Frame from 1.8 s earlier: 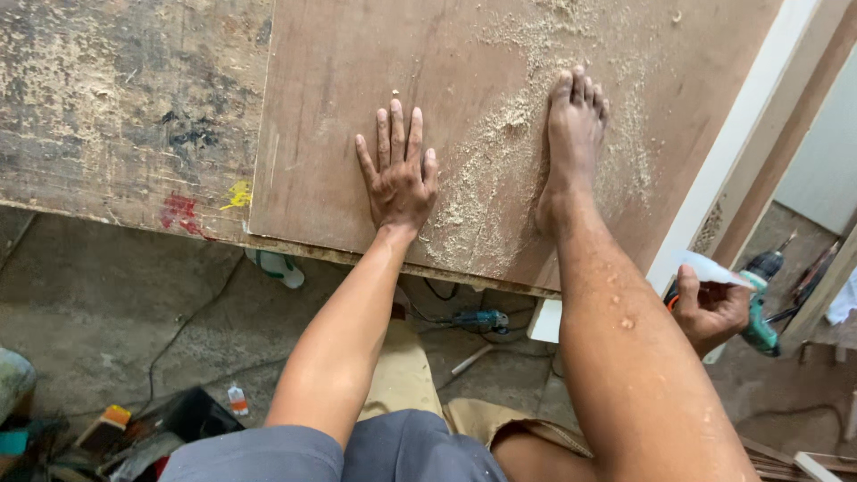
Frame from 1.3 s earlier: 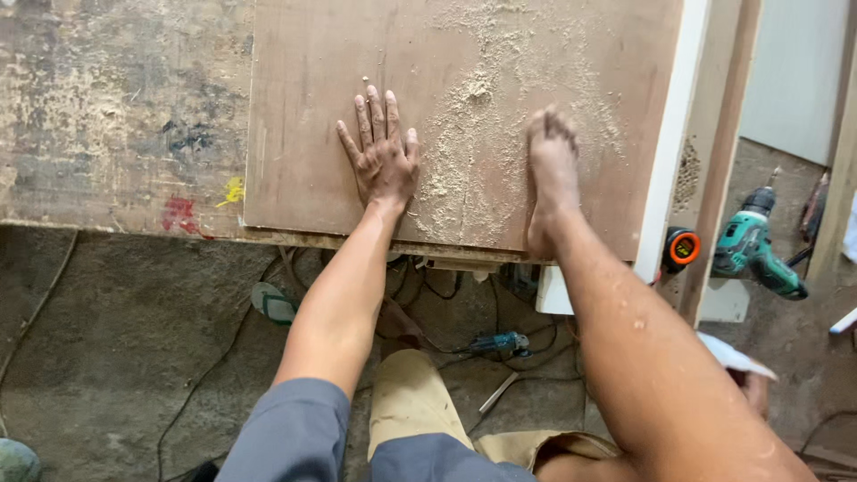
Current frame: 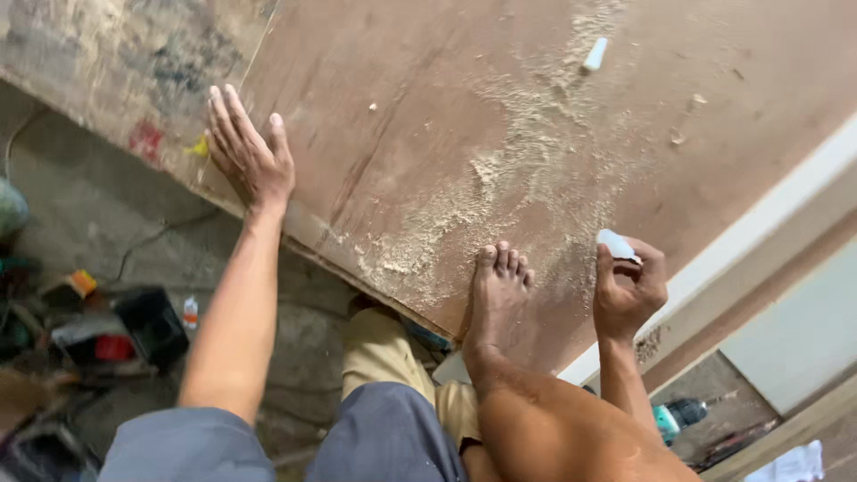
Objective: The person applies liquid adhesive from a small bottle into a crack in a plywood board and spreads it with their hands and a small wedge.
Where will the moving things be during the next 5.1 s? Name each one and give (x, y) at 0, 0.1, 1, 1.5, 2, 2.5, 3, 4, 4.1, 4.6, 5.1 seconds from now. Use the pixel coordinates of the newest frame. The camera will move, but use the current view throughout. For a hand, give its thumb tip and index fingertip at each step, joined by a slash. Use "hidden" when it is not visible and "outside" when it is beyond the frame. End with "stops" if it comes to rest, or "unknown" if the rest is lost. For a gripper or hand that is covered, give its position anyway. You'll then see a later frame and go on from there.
left hand: (279, 118)/(234, 91) (266, 135)/(222, 113) (270, 150)/(224, 140) (365, 251)/(312, 191) (374, 284)/(314, 209) (376, 281)/(318, 212) (375, 282)/(321, 214) stops
right hand: (606, 244)/(625, 245) (605, 233)/(625, 233) (423, 302)/(412, 258) (396, 329)/(374, 279) (434, 353)/(395, 307) (447, 231)/(471, 176) (413, 325)/(394, 277) (421, 342)/(390, 296) (410, 333)/(382, 285) (412, 359)/(373, 321) (410, 343)/(373, 303)

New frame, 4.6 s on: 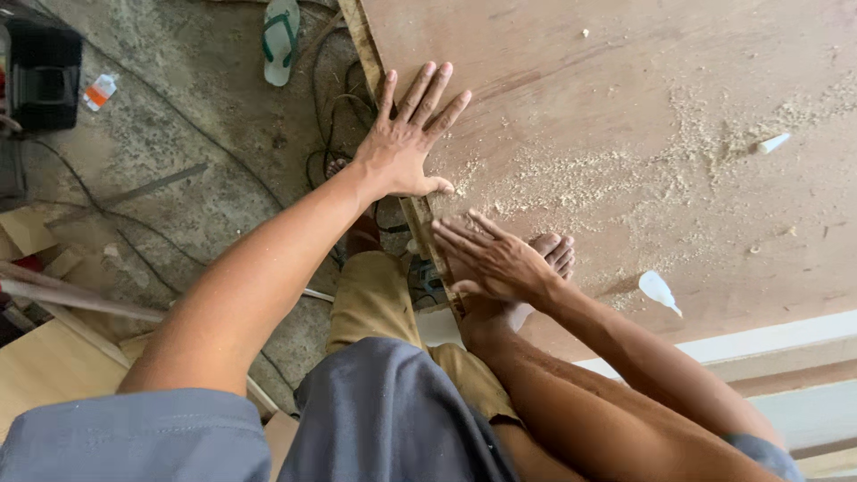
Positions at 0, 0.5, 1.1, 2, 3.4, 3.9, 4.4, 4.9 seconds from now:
left hand: (453, 197)/(464, 92) (451, 191)/(464, 95) (449, 201)/(459, 99) (449, 203)/(489, 115) (429, 17)/outside outside outside outside
right hand: (449, 291)/(432, 231) (463, 275)/(451, 215) (470, 292)/(457, 231) (522, 281)/(555, 245) (475, 67)/(510, 53) (530, 50)/(577, 38) (472, 290)/(522, 313) (537, 277)/(555, 312)

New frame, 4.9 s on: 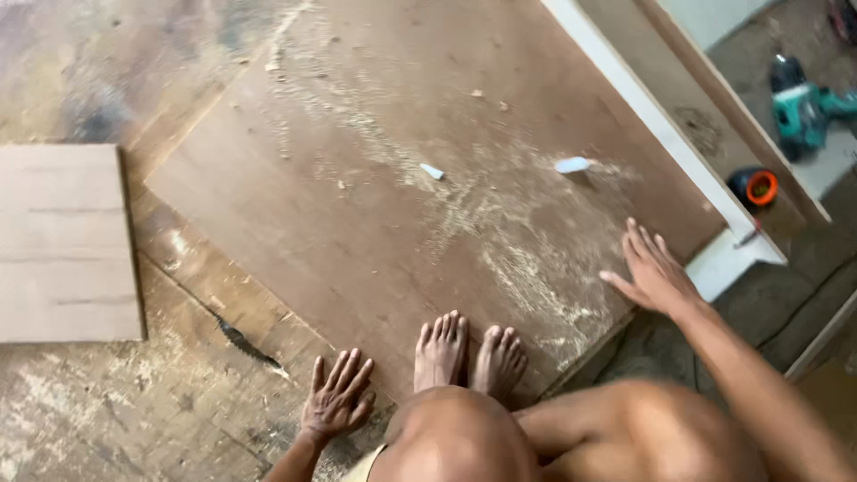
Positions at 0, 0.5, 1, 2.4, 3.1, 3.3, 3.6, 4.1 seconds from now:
left hand: (371, 396)/(370, 361) (536, 362)/(546, 343) (510, 285)/(519, 250) (605, 366)/(634, 343) (601, 356)/(632, 328) (599, 374)/(632, 355) (606, 348)/(626, 310) (610, 346)/(639, 320)
right hand: (603, 276)/(626, 232) (618, 342)/(632, 313) (593, 345)/(610, 309) (609, 403)/(621, 372) (635, 402)/(643, 377) (632, 397)/(642, 373) (616, 402)/(628, 373) (651, 406)/(658, 375)

